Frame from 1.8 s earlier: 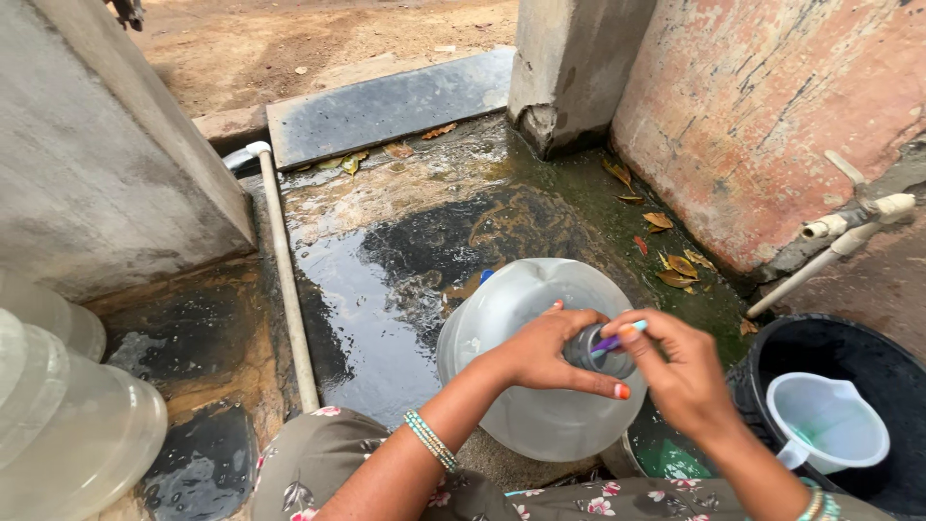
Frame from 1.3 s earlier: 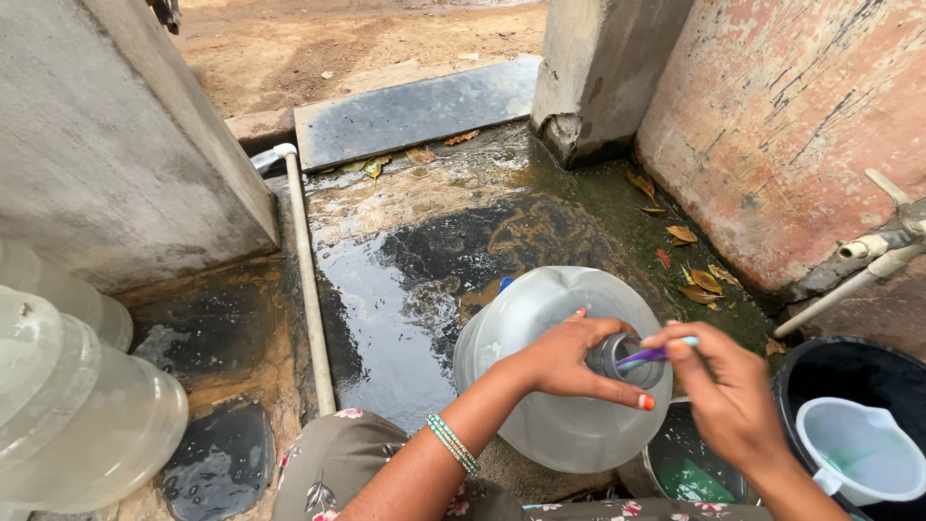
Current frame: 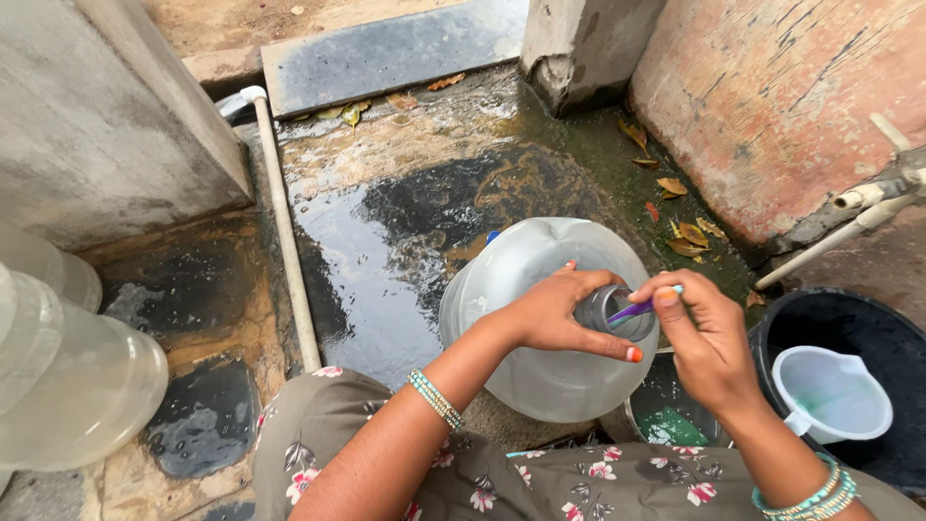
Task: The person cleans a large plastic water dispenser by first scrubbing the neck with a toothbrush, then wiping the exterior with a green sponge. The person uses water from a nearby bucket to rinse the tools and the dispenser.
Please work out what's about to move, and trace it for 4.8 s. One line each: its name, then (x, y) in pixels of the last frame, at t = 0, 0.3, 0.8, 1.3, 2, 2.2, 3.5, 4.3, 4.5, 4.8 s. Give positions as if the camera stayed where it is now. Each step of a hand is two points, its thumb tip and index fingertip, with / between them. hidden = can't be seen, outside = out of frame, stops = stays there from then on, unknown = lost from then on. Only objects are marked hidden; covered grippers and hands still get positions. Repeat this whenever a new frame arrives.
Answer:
large clear plastic water dispenser with blue tap: (550, 320) (547, 317) (547, 315) (549, 319) (549, 318) (548, 318) (545, 328) (544, 332) stops
purple and teal toothbrush: (639, 308) (741, 317) (690, 319) (641, 318) (685, 330) (649, 323) (609, 336) (651, 366) (662, 373) (641, 351)
left hand: (626, 362)/(624, 299) (621, 357)/(620, 296) (606, 353)/(610, 291) (594, 358)/(616, 297) (592, 355)/(618, 290) (612, 348)/(602, 268) (602, 382)/(615, 324) (603, 391)/(620, 331) (599, 385)/(612, 331) (597, 361)/(582, 295)
right hand: (666, 295)/(646, 303) (818, 287)/(770, 305) (773, 298)/(732, 319) (681, 297)/(656, 306) (753, 323)/(722, 342) (708, 318)/(682, 325) (665, 322)/(639, 330) (604, 356)/(607, 362) (710, 387)/(678, 389) (575, 347)/(579, 338)

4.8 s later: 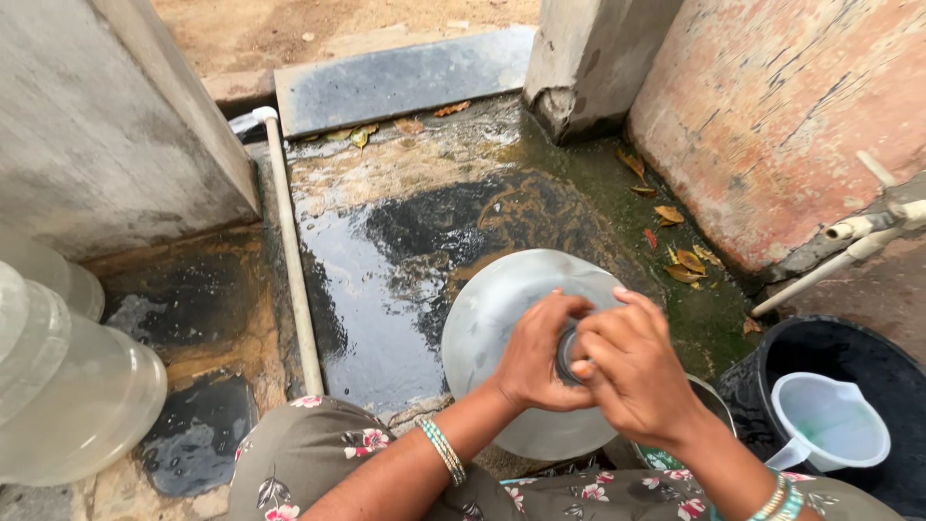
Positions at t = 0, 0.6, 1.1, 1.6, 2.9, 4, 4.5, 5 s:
large clear plastic water dispenser with blue tap: (541, 353) (531, 347) (551, 348) (545, 341) (547, 340) (549, 340) (554, 348) (528, 295)
purple and teal toothbrush: (617, 356) (652, 342) (697, 396) (705, 386) (725, 400) hidden (729, 340) (765, 332)
left hand: (601, 382)/(586, 316) (591, 398)/(628, 335) (637, 420)/(647, 370) (607, 400)/(630, 353) (617, 395)/(635, 354) (622, 399)/(643, 354) (617, 440)/(648, 391) (573, 302)/(595, 276)
right hand: (581, 366)/(584, 358) (611, 345)/(611, 353) (764, 395)/(729, 405) (640, 412)/(635, 404) (760, 477)/(774, 467) (642, 372)/(644, 374) (612, 432)/(620, 419) (846, 346)/(828, 359)

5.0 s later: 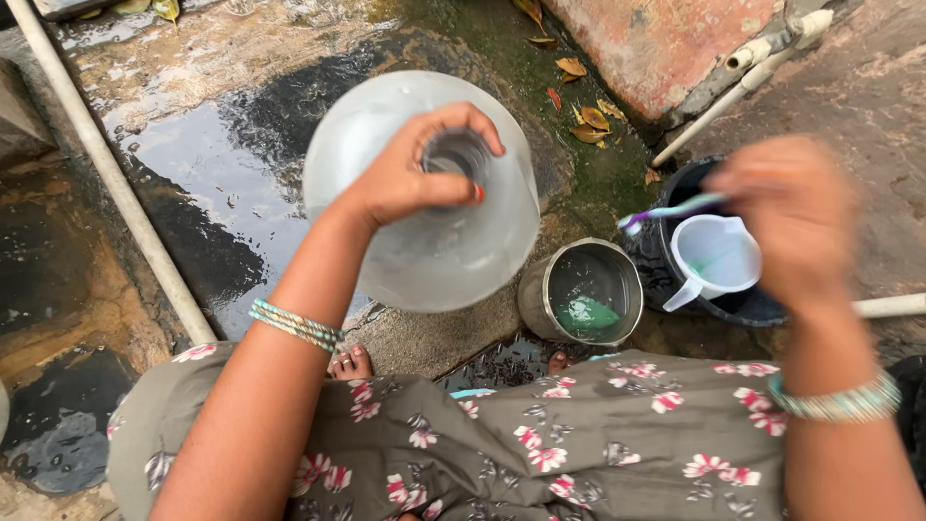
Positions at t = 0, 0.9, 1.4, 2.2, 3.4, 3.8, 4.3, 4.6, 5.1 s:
large clear plastic water dispenser with blue tap: (421, 192) (443, 200) (440, 197) (412, 197) (403, 181) (383, 181) (408, 203) (387, 189) (407, 193)
purple and teal toothbrush: (692, 205) (593, 273) (607, 263) (599, 266) stops
green scouring sponge: (587, 316) (587, 316) (577, 298) (585, 249) (464, 95) (332, 204) (320, 181) (310, 164) (440, 157)
left hand: (473, 192)/(494, 155) (525, 221)/(534, 173) (513, 215)/(522, 169) (478, 174)/(453, 127) (434, 109)/(427, 98) (386, 101)/(364, 98) (399, 92)/(387, 98) (347, 88)/(355, 98) (359, 80)/(365, 88)
right hand: (743, 186)/(726, 202) (587, 271)/(601, 263) (558, 290)/(563, 290) (598, 236)/(602, 236) (536, 151)/(539, 131) (370, 308)/(368, 235) (419, 123)/(407, 76) (399, 235)/(394, 176) (475, 184)/(497, 135)

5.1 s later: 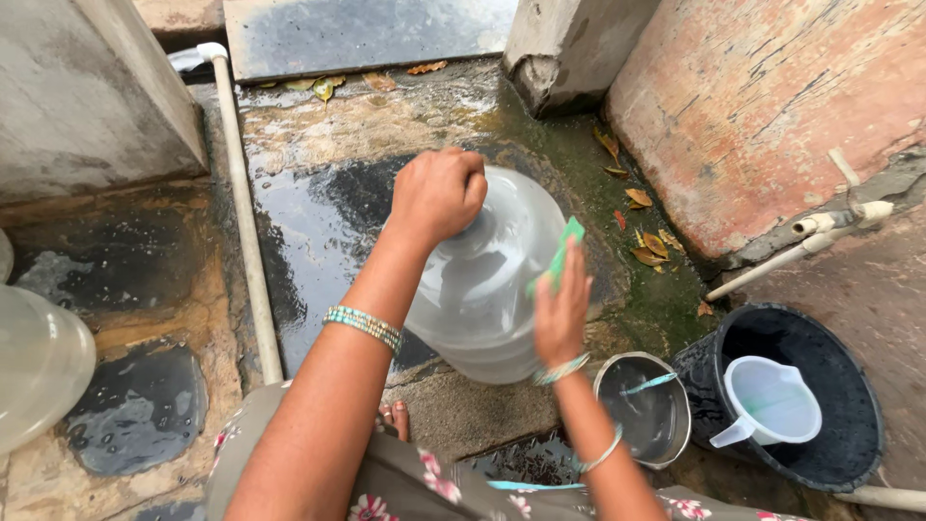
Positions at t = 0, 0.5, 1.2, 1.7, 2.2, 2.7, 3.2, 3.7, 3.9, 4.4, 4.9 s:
large clear plastic water dispenser with blue tap: (486, 272) (473, 260) (478, 280) (459, 270) (455, 268) (457, 262) (444, 259) (440, 253) (440, 252) (439, 251) (426, 254)
green scouring sponge: (561, 255) (525, 295) hidden hidden (560, 349) (555, 279) (547, 304) (525, 295) (545, 321) (544, 330) (552, 309)
left hand: (474, 176)/(475, 183) (450, 165)/(456, 170) (462, 217)/(457, 218) (430, 214)/(424, 210) (423, 209)/(408, 208) (431, 199)/(422, 199) (410, 191)/(400, 189) (402, 184)/(393, 182) (402, 184)/(395, 181) (403, 183)/(392, 180) (370, 195)/(360, 193)
right hand: (544, 278)/(571, 241) (494, 326)/(531, 280) (599, 292)/(552, 274) (574, 288)/(553, 266) (571, 306)/(543, 315) (575, 280)/(558, 265) (562, 293)/(549, 285) (525, 324)/(538, 286) (550, 319)/(552, 300) (547, 323)/(554, 305) (549, 303)/(538, 291)

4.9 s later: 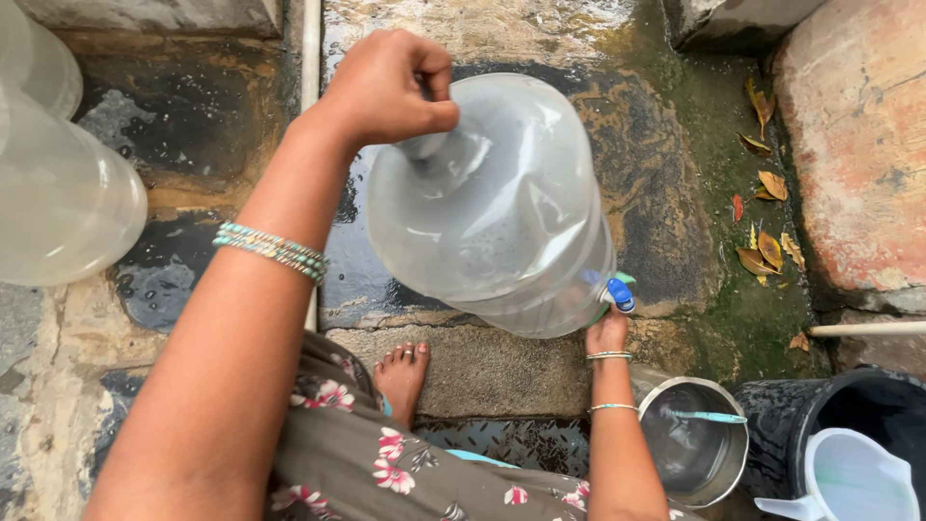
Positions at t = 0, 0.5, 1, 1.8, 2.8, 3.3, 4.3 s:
large clear plastic water dispenser with blue tap: (491, 203) (499, 225) (503, 229) (526, 216) (551, 243) (570, 236) (524, 216)
green scouring sponge: (613, 289) (621, 302) (573, 241) (561, 228) (634, 156) (537, 203) (599, 250)
left hand: (443, 112)/(432, 107) (467, 91)/(420, 90) (454, 105)/(440, 94) (483, 77)/(457, 46) (599, 142)/(584, 94) (602, 124)/(584, 77) (500, 96)/(481, 74)
right hand: (612, 283)/(604, 265) (631, 298)/(604, 282) (563, 288)/(588, 234) (511, 304)/(551, 227) (605, 195)/(613, 150) (441, 267)/(490, 202) (556, 315)/(618, 243)

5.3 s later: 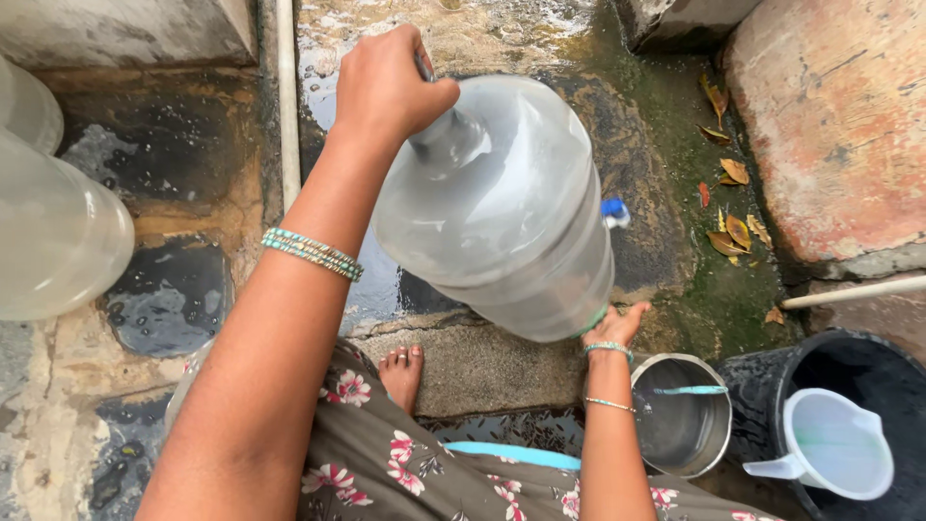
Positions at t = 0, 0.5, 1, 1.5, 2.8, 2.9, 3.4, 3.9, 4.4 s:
large clear plastic water dispenser with blue tap: (496, 205) (493, 190) (485, 197) (479, 208) (509, 205) (509, 213) (528, 208) (529, 219) (535, 219)
green scouring sponge: (596, 318) (550, 242) (581, 321) (604, 268) (563, 229) (604, 192) (502, 227) (586, 153) hidden
left hand: (437, 86)/(414, 76) (435, 73)/(399, 56) (409, 75)/(379, 66) (441, 98)/(395, 62) (482, 88)/(449, 45) (492, 97)/(462, 54) (522, 95)/(496, 61) (560, 99)/(544, 92) (554, 107)/(537, 102)
right hand: (659, 298)/(603, 291) (567, 266)/(578, 216) (602, 292)/(573, 282) (601, 261)/(601, 255) (523, 269)/(580, 216) (611, 216)/(618, 161) (451, 297)/(475, 233) (486, 215)/(571, 136) (394, 226)/(440, 170)

